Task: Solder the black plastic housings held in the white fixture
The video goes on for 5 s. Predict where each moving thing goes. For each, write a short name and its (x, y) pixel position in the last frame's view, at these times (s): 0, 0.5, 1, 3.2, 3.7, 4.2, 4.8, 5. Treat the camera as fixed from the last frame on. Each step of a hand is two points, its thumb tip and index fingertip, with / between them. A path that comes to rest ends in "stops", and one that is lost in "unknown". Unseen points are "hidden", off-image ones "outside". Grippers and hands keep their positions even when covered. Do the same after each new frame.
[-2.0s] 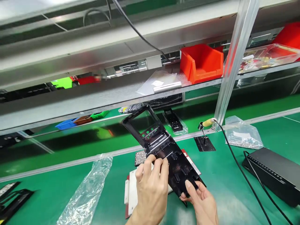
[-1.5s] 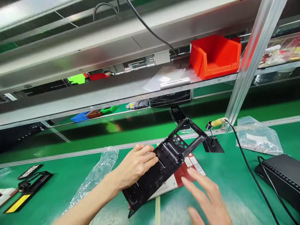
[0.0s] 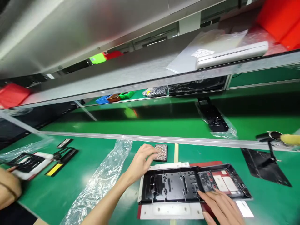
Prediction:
black plastic housing: hidden hidden (195, 186) (190, 182) (190, 182) (191, 183) (187, 186) (187, 185)
yellow-handled soldering iron: (292, 139) (292, 139) (292, 139) (292, 139) hidden hidden (211, 177) (210, 178)
left hand: (157, 155)/(161, 154) (163, 148)/(165, 150) (159, 145)/(160, 148) (174, 182)/(177, 183) (182, 186)/(185, 190) (176, 191)/(189, 192) (159, 182)/(167, 176) (156, 180)/(163, 174)

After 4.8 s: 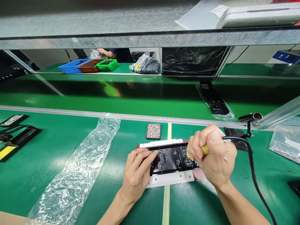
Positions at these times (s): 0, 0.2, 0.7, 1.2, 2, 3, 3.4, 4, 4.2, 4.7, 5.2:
yellow-handled soldering iron: (202, 150) (200, 151) (201, 152) (195, 152) (194, 152) (200, 150) (200, 150) (198, 149) (197, 151) stops
left hand: (148, 158)/(157, 152) (146, 156)/(154, 151) (145, 155)/(152, 150) (146, 149)/(150, 142) (156, 129)/(157, 132) (181, 148)/(183, 154) (173, 151)/(182, 152) (163, 136)/(169, 136) (151, 130)/(155, 129) (154, 130)/(157, 132) (154, 129)/(156, 133)
right hand: (209, 129)/(205, 148) (204, 132)/(201, 148) (203, 133)/(201, 150) (196, 140)/(194, 151) (197, 140)/(194, 151) (202, 135)/(200, 146) (202, 135)/(199, 147) (200, 137)/(197, 149) (197, 138)/(197, 149) (197, 138)/(197, 149) (196, 139)/(194, 150)

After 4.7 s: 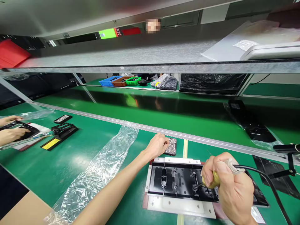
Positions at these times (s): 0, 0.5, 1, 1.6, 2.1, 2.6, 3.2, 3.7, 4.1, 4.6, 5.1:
yellow-handled soldering iron: (215, 178) (214, 178) (213, 179) (211, 173) (209, 173) (208, 175) (208, 175) (207, 176) (210, 176) (209, 178) (208, 175)
left hand: (165, 144)/(168, 147) (166, 143)/(167, 148) (171, 142)/(168, 145) (170, 157)/(170, 159) (170, 183)/(174, 186) (170, 184)/(173, 187) (164, 188)/(174, 183) (162, 162)/(168, 162) (167, 143)/(170, 146) (168, 140)/(170, 145) (168, 167)/(171, 170)
right hand: (217, 162)/(216, 176) (215, 163)/(213, 177) (215, 165)/(212, 178) (212, 158)/(208, 173) (207, 154)/(207, 167) (207, 155)/(205, 173) (206, 155)/(205, 170) (203, 160)/(203, 175) (207, 160)/(206, 176) (208, 159)/(207, 176) (205, 157)/(204, 174)

